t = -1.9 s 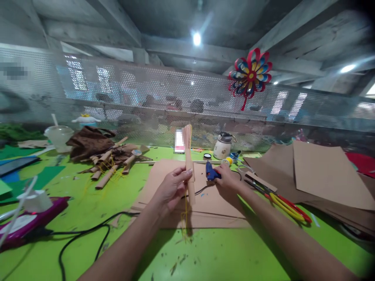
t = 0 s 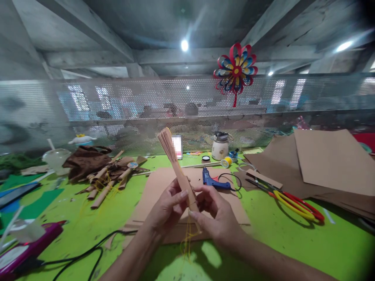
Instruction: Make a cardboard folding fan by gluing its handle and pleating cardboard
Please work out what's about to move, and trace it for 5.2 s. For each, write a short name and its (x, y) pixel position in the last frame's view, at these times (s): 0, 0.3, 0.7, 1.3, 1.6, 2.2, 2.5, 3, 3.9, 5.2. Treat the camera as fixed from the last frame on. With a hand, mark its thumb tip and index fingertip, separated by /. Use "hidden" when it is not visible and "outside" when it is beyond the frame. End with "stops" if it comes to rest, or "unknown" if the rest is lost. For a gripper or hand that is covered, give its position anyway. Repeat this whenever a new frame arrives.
left hand: (189, 193)/(188, 182) (188, 195)/(188, 186) (189, 194)/(189, 183) (189, 194)/(191, 186) (188, 193)/(192, 182) (189, 192)/(191, 176) (189, 192)/(190, 172) (189, 193)/(189, 172) (190, 195)/(189, 172) (191, 200)/(194, 176)
right hand: (191, 215)/(192, 194) (192, 216)/(192, 197) (193, 216)/(194, 197) (194, 215)/(193, 197) (195, 214)/(194, 197) (195, 214)/(193, 200) (195, 216)/(195, 199) (194, 216)/(196, 198) (192, 220)/(193, 190) (191, 227)/(192, 189)

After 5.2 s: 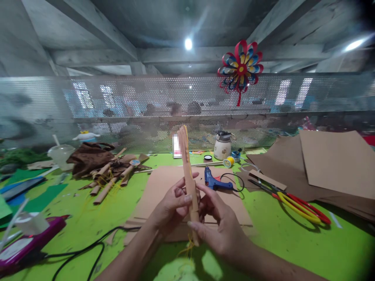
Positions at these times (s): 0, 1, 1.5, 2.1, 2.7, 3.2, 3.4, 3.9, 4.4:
folded cardboard fan with yellow string: (189, 183) (193, 187) (185, 182) (202, 199) (213, 211) (205, 206) (209, 207) (203, 203) (196, 192)
left hand: (193, 198)/(196, 174) (194, 202)/(197, 174) (187, 188)/(189, 169) (198, 224)/(211, 190) (209, 242)/(221, 198) (204, 230)/(215, 195) (206, 238)/(219, 197) (200, 225)/(212, 190) (201, 199)/(201, 184)
right hand: (193, 226)/(194, 187) (198, 217)/(202, 187) (198, 202)/(206, 223) (212, 187)/(207, 182) (213, 183)/(218, 194) (213, 187)/(210, 189) (213, 186)/(214, 191) (213, 189)/(209, 181) (226, 170)/(227, 174)

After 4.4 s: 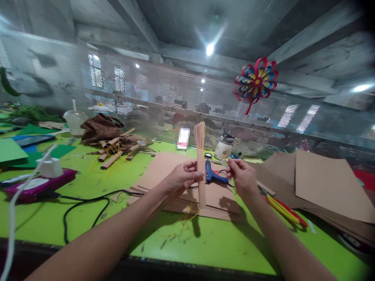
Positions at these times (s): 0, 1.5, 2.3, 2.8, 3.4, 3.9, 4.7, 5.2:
folded cardboard fan with yellow string: (201, 170) (195, 161) stops
left hand: (205, 175)/(205, 166) (196, 163)/(198, 162) (198, 163)/(200, 163) (197, 163)/(199, 163) (197, 163)/(202, 161) (194, 159)/(204, 163) stops
right hand: (229, 159)/(229, 164) (197, 193)/(190, 199) (197, 194)/(189, 201) (198, 194)/(189, 201) (198, 192)/(191, 201) (197, 194)/(188, 202) (197, 194)/(191, 203) (197, 193)/(192, 202)

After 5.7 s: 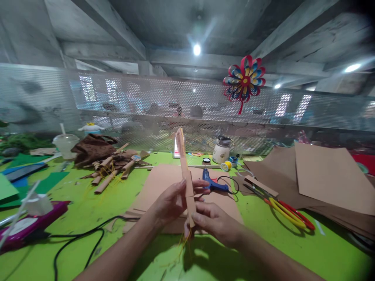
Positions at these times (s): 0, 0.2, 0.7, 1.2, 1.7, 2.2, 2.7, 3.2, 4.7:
folded cardboard fan with yellow string: (187, 181) (187, 181) (195, 174) (195, 178) (192, 179) (195, 179) (196, 175) (208, 179) (208, 181)
left hand: (187, 179)/(204, 184) (182, 173)/(203, 181) (178, 171)/(172, 179) (186, 173)/(186, 187) (198, 188)/(194, 196) (199, 190)/(197, 196) (201, 189)/(201, 194) (207, 196)/(207, 204) (204, 191)/(200, 203)
right hand: (193, 217)/(187, 226) (194, 216)/(189, 224) (193, 202)/(195, 208) (192, 201)/(197, 208) (190, 206)/(192, 212) (190, 205)/(193, 211) (204, 187)/(206, 193) (210, 183)/(207, 177) (207, 186)/(201, 185)

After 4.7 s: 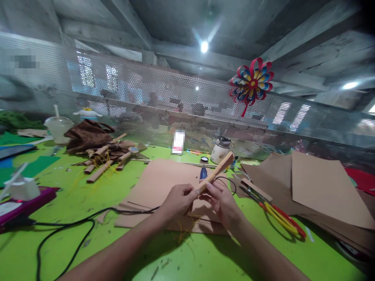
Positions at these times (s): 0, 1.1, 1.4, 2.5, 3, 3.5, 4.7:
folded cardboard fan with yellow string: (208, 180) (208, 183) (202, 178) (193, 171) (196, 174) (174, 171) (173, 183)
left hand: (204, 190)/(197, 202) (200, 192)/(197, 202) (192, 185)/(196, 195) (195, 191)/(197, 179) (194, 200)/(199, 182) (178, 182)/(177, 177) (185, 168)/(184, 172)
right hand: (207, 185)/(201, 183) (213, 178)/(210, 183) (225, 173)/(223, 173) (205, 183)/(201, 192) (200, 189)/(193, 180) (203, 185)/(209, 194) (197, 191)/(201, 196)

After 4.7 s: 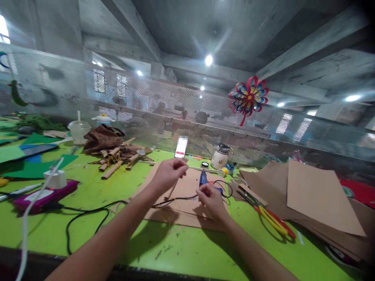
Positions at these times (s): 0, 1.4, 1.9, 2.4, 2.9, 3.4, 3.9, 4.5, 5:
left hand: (187, 168)/(186, 171) (202, 199)/(202, 195) (190, 178)/(200, 182) (186, 175)/(197, 178) (183, 171)/(192, 176) (186, 172)/(195, 178) (191, 176)/(199, 181) (198, 188)/(195, 187) (199, 191)/(197, 186)
right hand: (197, 190)/(200, 195) (207, 184)/(208, 181) (207, 181)/(208, 192) (201, 187)/(202, 199) (201, 190)/(202, 193) (201, 190)/(198, 193) (203, 188)/(200, 179) (201, 188)/(198, 188) (200, 190)/(197, 194)

